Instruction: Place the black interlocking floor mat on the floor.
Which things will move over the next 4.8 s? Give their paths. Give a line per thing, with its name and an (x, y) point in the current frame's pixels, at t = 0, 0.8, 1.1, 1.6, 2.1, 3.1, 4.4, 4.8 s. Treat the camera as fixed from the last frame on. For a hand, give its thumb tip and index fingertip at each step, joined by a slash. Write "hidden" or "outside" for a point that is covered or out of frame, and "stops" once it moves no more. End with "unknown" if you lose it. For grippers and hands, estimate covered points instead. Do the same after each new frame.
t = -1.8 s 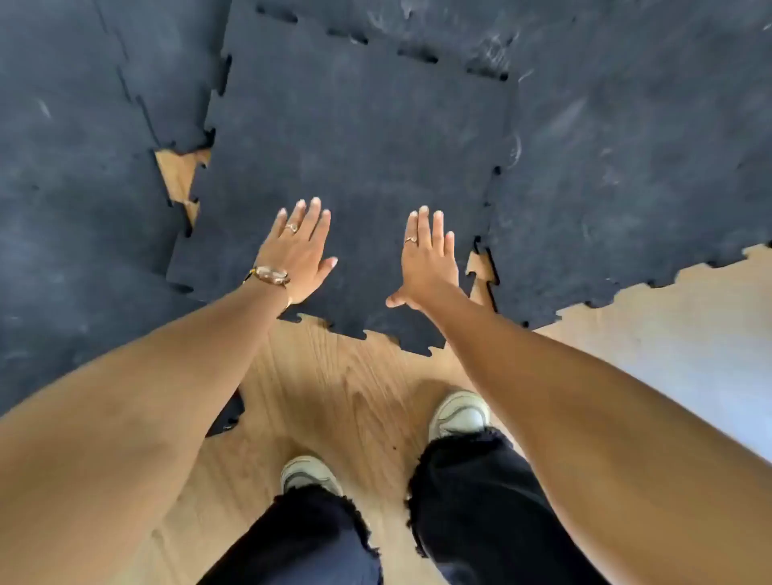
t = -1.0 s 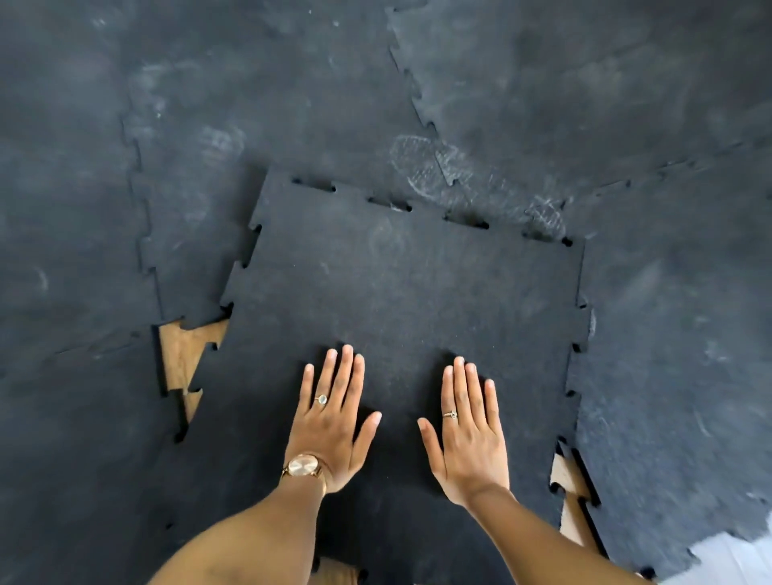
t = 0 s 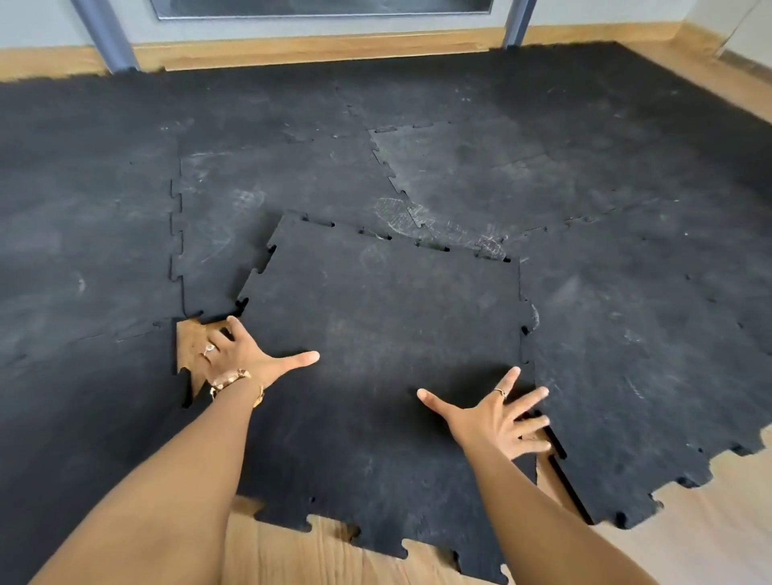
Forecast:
black interlocking floor mat tile: (384, 356) (373, 413) (353, 425) (360, 436) (358, 431) (357, 425) (353, 426) (349, 422)
left hand: (319, 354)/(231, 323) (272, 458)/(209, 414) (248, 498)/(182, 492) (272, 517)/(198, 510) (259, 511)/(180, 517) (265, 501)/(205, 472) (253, 518)/(197, 401) (259, 500)/(198, 402)
right hand: (418, 387)/(519, 370) (485, 377)/(539, 372) (466, 360)/(502, 358) (489, 370)/(513, 368) (480, 372)/(503, 378) (482, 371)/(504, 379) (443, 433)/(515, 373) (439, 423)/(511, 375)

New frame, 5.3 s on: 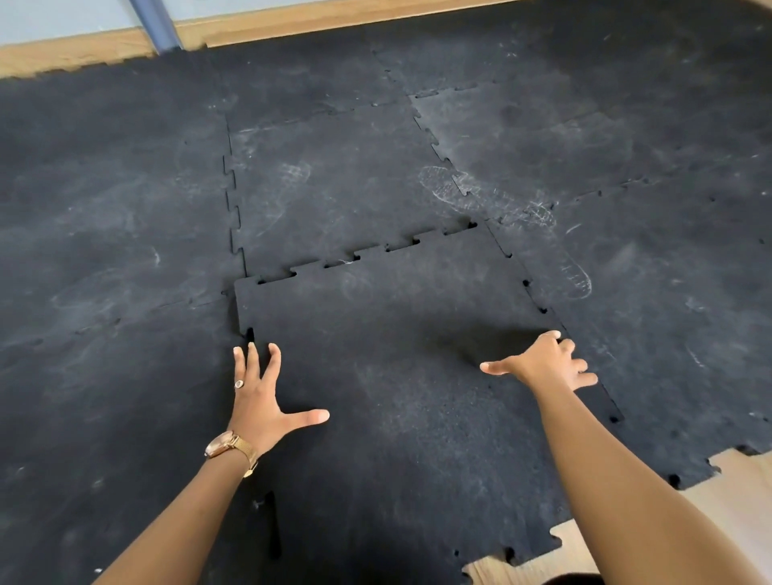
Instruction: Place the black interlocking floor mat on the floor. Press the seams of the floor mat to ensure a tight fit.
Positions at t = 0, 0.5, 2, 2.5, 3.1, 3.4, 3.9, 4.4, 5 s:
black interlocking floor mat tile: (404, 376) (390, 388) (395, 367) stops
left hand: (329, 413)/(272, 343) (327, 415)/(279, 349) (502, 409)/(545, 333) (506, 343)/(486, 298) (484, 339)/(448, 302) (483, 340)/(448, 304) (457, 290)/(422, 259) stops
right hand: (483, 369)/(561, 339) (477, 372)/(563, 357) (519, 440)/(604, 389) (660, 304)/(654, 350) (586, 297)/(599, 342) (538, 284)/(559, 324) (553, 249)/(563, 291) (506, 269)/(537, 238) (481, 257)/(505, 227)

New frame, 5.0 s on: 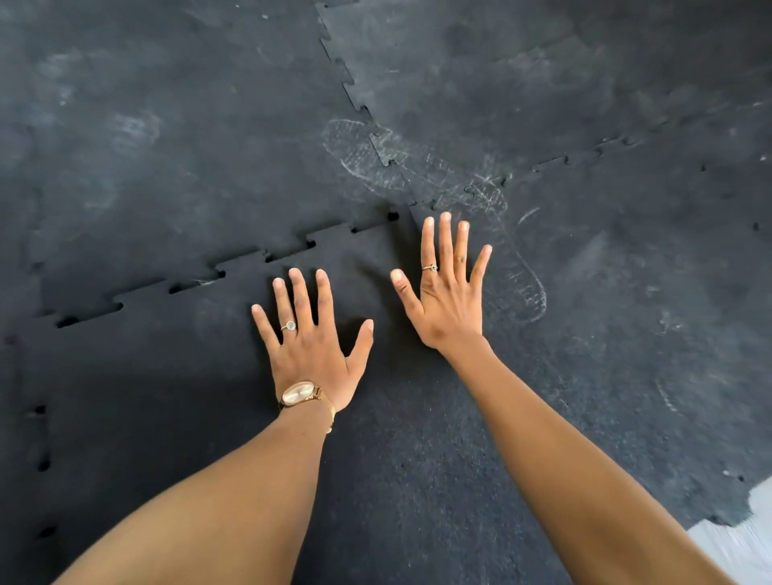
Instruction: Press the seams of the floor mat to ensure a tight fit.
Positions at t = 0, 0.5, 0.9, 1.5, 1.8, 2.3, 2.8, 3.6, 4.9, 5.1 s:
left hand: (366, 321)/(316, 275) (365, 322)/(318, 279) (362, 321)/(318, 280) (364, 323)/(318, 280) (364, 325)/(319, 282) (363, 321)/(319, 281) (189, 357)/(102, 356) (190, 357)/(104, 353) stops
right hand: (398, 270)/(434, 222) (394, 240)/(429, 199) (374, 106)/(425, 60) (344, 75)/(387, 22) (354, 159)/(379, 120) (276, 196)/(292, 157) (277, 194)/(296, 160) (122, 208)/(147, 157) (225, 260)/(247, 217) (266, 271)/(308, 242)

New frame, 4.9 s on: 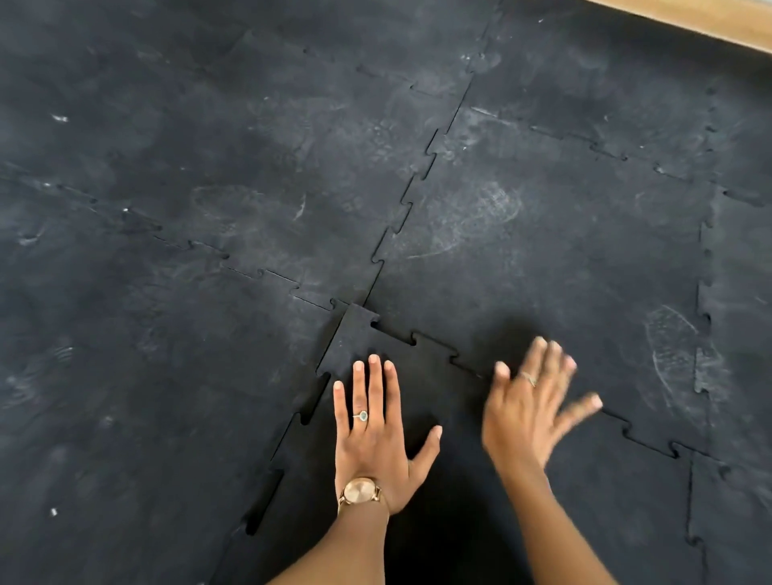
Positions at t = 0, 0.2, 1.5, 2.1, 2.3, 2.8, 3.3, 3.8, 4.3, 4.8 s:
left hand: (434, 427)/(383, 369) (433, 427)/(384, 368) (417, 282)/(382, 236) (407, 343)/(352, 305) (406, 342)/(351, 303) (404, 343)/(353, 303) (352, 375)/(333, 317) (355, 393)/(334, 341) (327, 496)/(317, 436) (314, 456)/(318, 417)
right hand: (509, 370)/(548, 347) (530, 402)/(579, 404) (523, 383)/(581, 401) (522, 379)/(579, 398) (448, 415)/(500, 399) (405, 439)/(449, 407) (406, 440)/(449, 405) (408, 441)/(450, 407) (408, 443)/(451, 409) (362, 520)/(413, 484)

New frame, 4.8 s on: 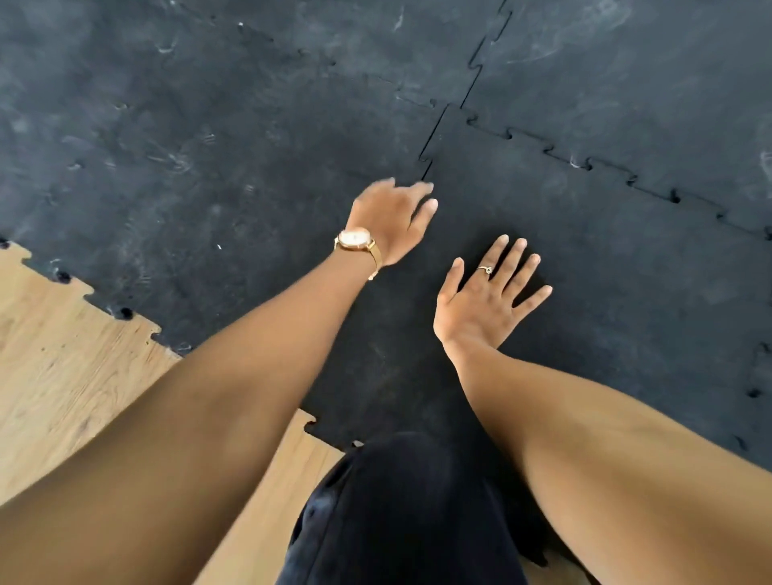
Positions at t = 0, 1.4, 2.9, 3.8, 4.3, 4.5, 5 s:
left hand: (426, 202)/(426, 182) (384, 320)/(366, 274) (378, 370)/(346, 326) (370, 390)/(346, 354) (362, 396)/(340, 357) (365, 384)/(347, 353) (448, 406)/(345, 333)
right hand: (462, 265)/(508, 242) (462, 265)/(508, 245) (412, 356)/(359, 297) (405, 340)/(346, 280) (412, 336)/(351, 288) (401, 331)/(347, 286) (417, 372)/(489, 253)

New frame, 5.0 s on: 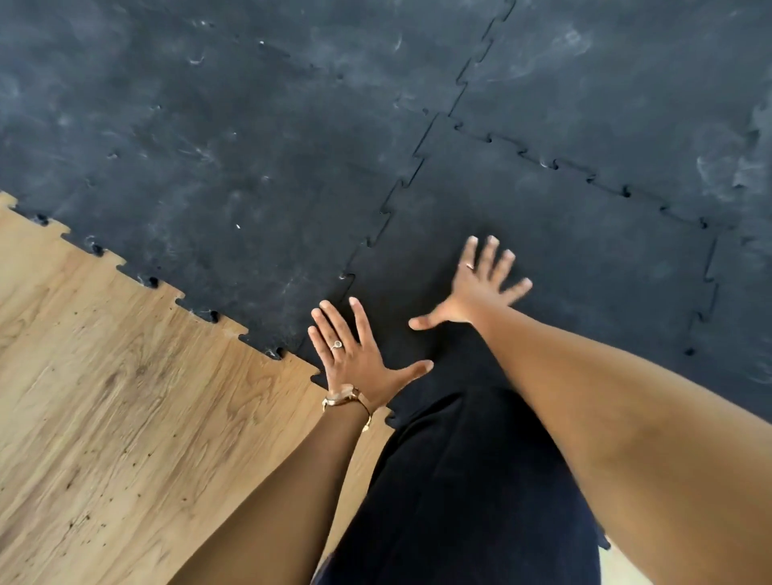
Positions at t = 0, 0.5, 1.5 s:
left hand: (433, 356)/(347, 298) (414, 371)/(343, 300) (415, 391)/(353, 296)
right hand: (408, 330)/(470, 233) (430, 348)/(488, 244) (438, 370)/(481, 295)

